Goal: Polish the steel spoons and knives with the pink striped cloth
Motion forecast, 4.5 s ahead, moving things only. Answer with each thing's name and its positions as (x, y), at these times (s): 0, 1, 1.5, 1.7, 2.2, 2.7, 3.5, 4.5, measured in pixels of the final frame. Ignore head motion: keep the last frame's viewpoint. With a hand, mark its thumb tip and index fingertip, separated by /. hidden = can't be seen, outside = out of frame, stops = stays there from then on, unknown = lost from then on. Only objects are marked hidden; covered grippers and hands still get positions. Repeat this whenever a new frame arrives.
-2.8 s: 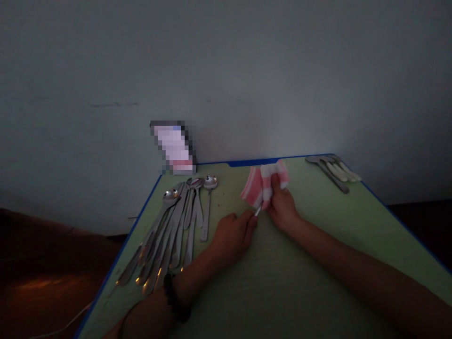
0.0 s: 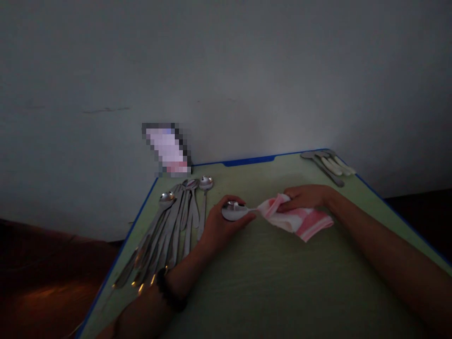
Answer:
pink and white striped cloth: (295, 218) (306, 226) (306, 220) (307, 221) (302, 233) (294, 227) (299, 228) (296, 232)
long steel spoon: (263, 210) (272, 220) (266, 219) (264, 222) (264, 227) (269, 215) stops
left hand: (253, 215)/(243, 207) (254, 219)/(248, 228) (254, 223)/(255, 234) (250, 217)/(252, 234) (246, 217)/(249, 235) (240, 205)/(246, 225) (236, 202)/(244, 223) (237, 201)/(245, 223)
right hand: (278, 211)/(284, 217) (295, 221)/(302, 225) (293, 195)/(295, 208) (295, 194)/(294, 206) (290, 205)/(291, 215) (291, 211)/(285, 206) (293, 206)/(282, 207) (289, 217)/(274, 210)

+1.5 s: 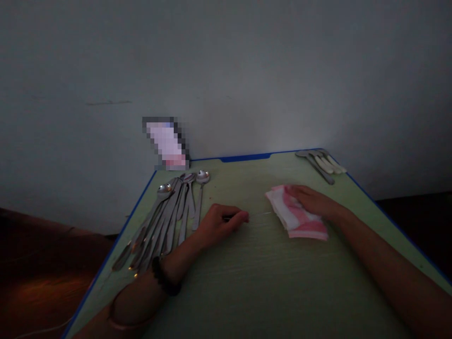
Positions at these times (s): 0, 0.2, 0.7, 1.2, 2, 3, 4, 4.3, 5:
pink and white striped cloth: (297, 214) (298, 215) (292, 225) (284, 219) (288, 220) (285, 223) (284, 259) (293, 246) (285, 255)
long steel spoon: (258, 212) (257, 214) (256, 219) (261, 208) (262, 207) (262, 206) (268, 234) (264, 223) (269, 236)
left hand: (247, 214)/(248, 226) (242, 209)/(245, 225) (239, 208)/(242, 226) (234, 198)/(239, 218) (231, 195)/(237, 216) (232, 194)/(238, 215) (254, 238)/(255, 237) (250, 222)/(249, 231) (257, 244)/(253, 239)
right hand: (285, 190)/(287, 203) (287, 189)/(286, 201) (281, 199)/(283, 209) (282, 205)/(277, 200) (284, 200)/(275, 201) (280, 209)/(266, 203) (267, 239)/(273, 242) (275, 229)/(282, 234) (267, 238)/(274, 241)

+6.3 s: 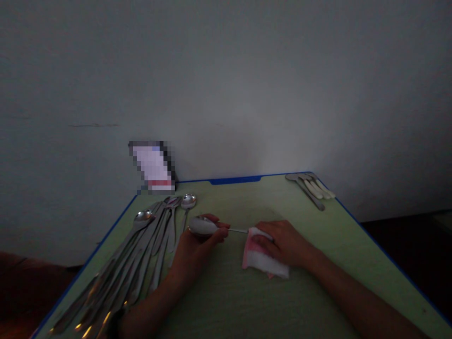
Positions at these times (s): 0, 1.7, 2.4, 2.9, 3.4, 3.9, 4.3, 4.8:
pink and white striped cloth: (264, 255) (296, 214) (258, 211) (247, 218) (250, 216) (254, 212) stops
long steel spoon: (234, 230) (217, 251) (225, 262) (229, 256) (233, 251) (237, 245) (238, 242) (237, 241)
left hand: (226, 228)/(218, 222) (213, 219)/(219, 221) (235, 232)/(241, 244) (244, 244)/(245, 258) (240, 244)/(242, 260) (238, 244)/(244, 252) (239, 245)/(246, 245) (238, 245)/(245, 247)
right hand: (256, 240)/(259, 242) (285, 196)/(276, 210) (274, 198)/(257, 200) (255, 207)/(251, 207) (257, 208)/(253, 211) (262, 206)/(257, 214) (257, 207)/(254, 207) (257, 211)/(253, 206)

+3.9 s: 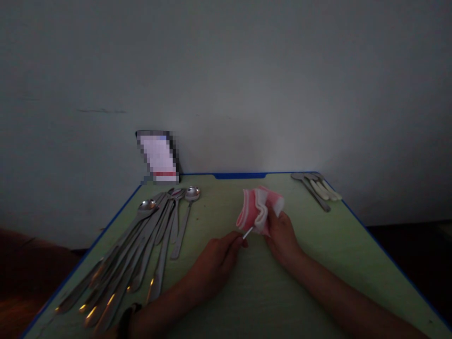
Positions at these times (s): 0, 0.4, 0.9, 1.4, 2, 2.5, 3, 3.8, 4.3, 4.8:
pink and white striped cloth: (258, 209) (258, 208) (259, 207) (268, 200) (272, 197) (267, 201) (268, 201) (268, 203) (266, 198) (273, 197)
long steel spoon: (240, 241) (241, 238) (241, 237) (251, 236) (248, 227) (246, 231) (245, 229) (244, 233) (245, 231) (261, 231)
left hand: (241, 240)/(247, 248) (243, 241)/(248, 242) (242, 241)/(248, 243) (248, 257)/(237, 270) (235, 246)/(238, 239) (227, 253)/(236, 234) (235, 244)/(234, 249) (237, 250)/(235, 254) (240, 251)/(239, 249) (245, 279)/(263, 261)
right hand: (267, 204)/(261, 212) (262, 204)/(259, 204) (262, 208)/(258, 203) (274, 195)/(269, 195) (285, 189)/(276, 190) (270, 198)/(267, 196) (277, 195)/(270, 207) (268, 202)/(268, 195) (271, 198)/(268, 195) (279, 192)/(274, 194)

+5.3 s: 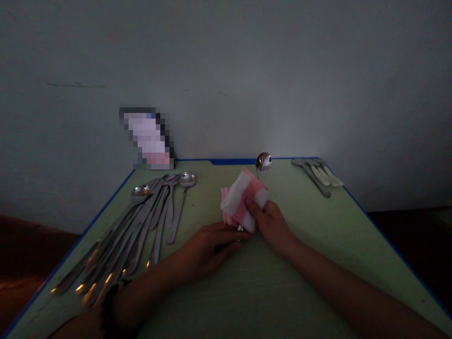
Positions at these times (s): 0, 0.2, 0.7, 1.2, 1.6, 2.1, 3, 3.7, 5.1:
pink and white striped cloth: (244, 199) (254, 190) (267, 184) (261, 186) (261, 186) (264, 184) (263, 184) (264, 183) (239, 207)
long steel spoon: (250, 197) (254, 206) (251, 222) (249, 224) (249, 224) (251, 224) (251, 223) (251, 217) (246, 203)
left hand: (239, 248)/(252, 239) (242, 247)/(254, 250) (233, 270)/(236, 284) (236, 268)/(241, 280) (235, 259)/(245, 266) (231, 287)/(252, 260) (243, 273)/(252, 261) (241, 249)/(238, 254) (239, 238)/(233, 257)
right hand: (247, 202)/(245, 214) (265, 185)/(259, 190) (269, 181)/(270, 179) (263, 186)/(261, 183) (263, 186)/(261, 182) (269, 181)/(265, 179) (266, 182)/(263, 182) (268, 183)/(263, 187) (242, 212)/(243, 218)

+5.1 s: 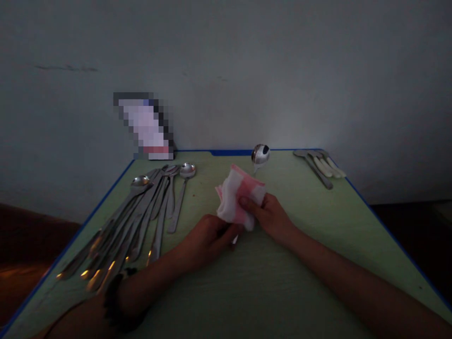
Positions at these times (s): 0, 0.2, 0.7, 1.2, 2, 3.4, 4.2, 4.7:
pink and white striped cloth: (239, 197) (253, 184) (266, 175) (261, 179) (257, 178) (267, 163) (262, 165) (262, 166)
long steel spoon: (247, 193) (250, 201) (251, 218) (247, 221) (236, 210) (251, 196) (246, 200) (245, 195)
left hand: (240, 228)/(233, 246) (240, 224)/(235, 241) (240, 248)/(225, 258) (242, 243)/(250, 239) (236, 220)/(247, 216) (238, 220)/(234, 231) (234, 211)/(245, 210) (234, 212)/(238, 215)
right hand: (243, 202)/(243, 208) (263, 180)/(255, 185) (274, 172)/(270, 173) (266, 178)/(259, 180) (262, 180)/(256, 183) (279, 160)/(274, 157) (264, 165)/(260, 162) (275, 165)/(272, 164)

